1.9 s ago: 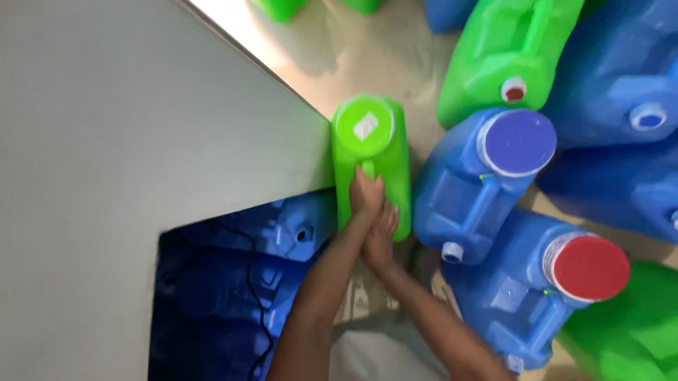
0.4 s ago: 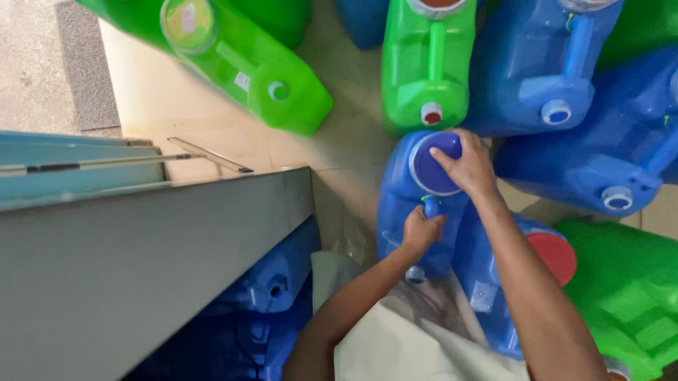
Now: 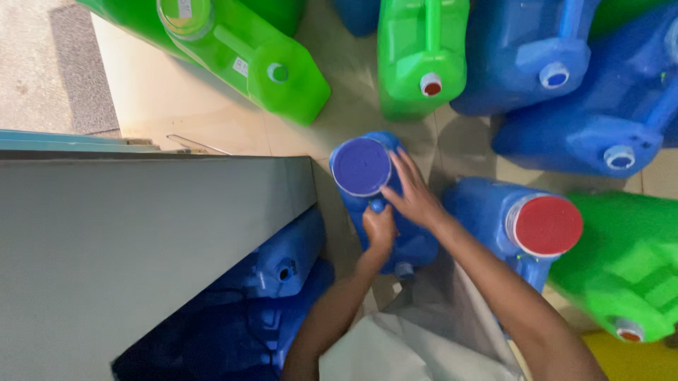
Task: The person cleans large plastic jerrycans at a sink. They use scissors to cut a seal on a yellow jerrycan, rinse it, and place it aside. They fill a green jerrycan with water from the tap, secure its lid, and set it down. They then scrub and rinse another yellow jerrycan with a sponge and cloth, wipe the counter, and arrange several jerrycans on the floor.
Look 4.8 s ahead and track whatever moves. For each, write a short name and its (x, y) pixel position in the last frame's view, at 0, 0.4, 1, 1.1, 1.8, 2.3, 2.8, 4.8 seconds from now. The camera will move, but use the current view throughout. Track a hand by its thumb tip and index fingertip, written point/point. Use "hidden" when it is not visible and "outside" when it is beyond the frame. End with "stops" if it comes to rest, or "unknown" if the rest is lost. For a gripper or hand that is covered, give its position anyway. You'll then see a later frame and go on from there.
blue jerrycan with dark blue lid: (381, 203) (365, 191) (341, 106) (341, 102) (350, 116) (350, 116) (350, 116) hidden
blue jerrycan with red lid: (503, 233) (503, 233) (503, 233) (503, 233) (492, 235) (473, 214) (486, 172) hidden
left hand: (394, 205)/(389, 207) (367, 192)/(358, 191) (344, 109)/(331, 114) (344, 98)/(322, 101) (502, 246)/(499, 248) (472, 210)/(472, 221) (468, 157)/(440, 144) unknown
right hand: (380, 195)/(395, 157) (349, 251)/(351, 220) (337, 172)/(339, 136) (361, 166)/(365, 133) (468, 289)/(496, 277) (461, 264)/(486, 247) (525, 237)/(540, 205) outside

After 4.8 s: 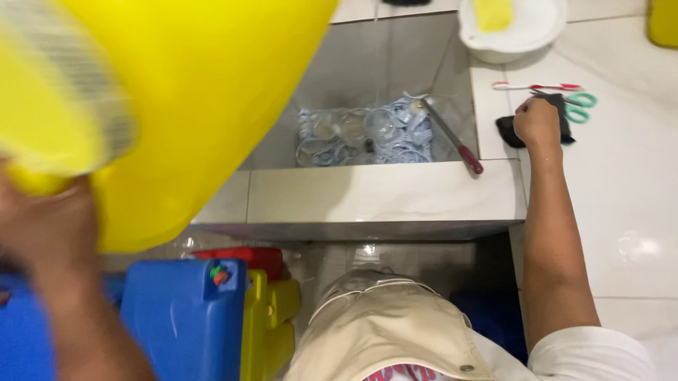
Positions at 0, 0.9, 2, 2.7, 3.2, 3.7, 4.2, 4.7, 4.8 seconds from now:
yellow jerrycan with yellow lid: (159, 106) (373, 133) (373, 140) (376, 142) (364, 125) (356, 104) (368, 109) (376, 119) (377, 119)
teal-handled scissors: (568, 103) (597, 139) (437, 128) (426, 103) (426, 56) outside (433, 36) (450, 69) (449, 68)
left hand: (116, 139)/(89, 135) (372, 139)/(373, 132) (376, 146)/(376, 144) (373, 148)/(374, 145) (360, 123)/(360, 119) (355, 78)/(344, 77) (384, 99)/(371, 95) (395, 115)/(381, 111) (395, 117)/(381, 111)
right hand: (524, 110)/(518, 110) (593, 150)/(610, 157) (450, 115)/(433, 141) (431, 113)/(437, 100) (432, 73)/(437, 74) (358, 1)/(367, 6) (433, 20)/(430, 54) (467, 56)/(440, 85) (465, 53)/(439, 83)

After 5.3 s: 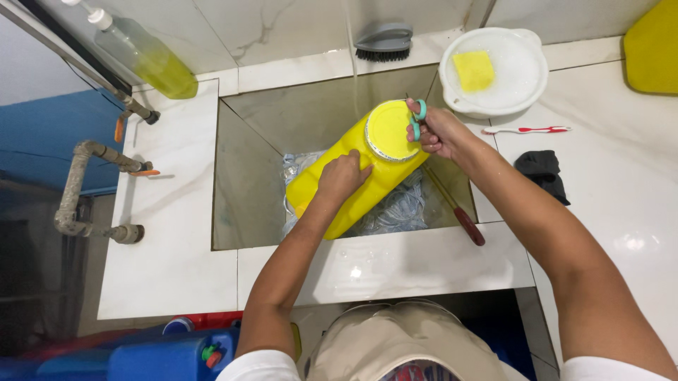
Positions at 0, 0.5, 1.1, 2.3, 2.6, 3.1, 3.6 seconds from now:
yellow jerrycan with yellow lid: (358, 171) (352, 173) (351, 171) (335, 168) (336, 166) (336, 185) (333, 174)
teal-handled scissors: (414, 114) (421, 81) (398, 105) (392, 111) (389, 112) (399, 126) (364, 114)
left hand: (370, 168)/(353, 164) (365, 172)/(347, 165) (358, 175)/(343, 165) (337, 170)/(322, 162) (338, 167)/(323, 160) (327, 178)/(316, 165) (328, 172)/(314, 166)
right hand: (409, 99)/(413, 127) (411, 98)/(418, 97) (405, 116)/(412, 104) (395, 128)/(396, 122) (393, 123)/(399, 117) (400, 127)/(406, 121) (370, 130)/(373, 124)

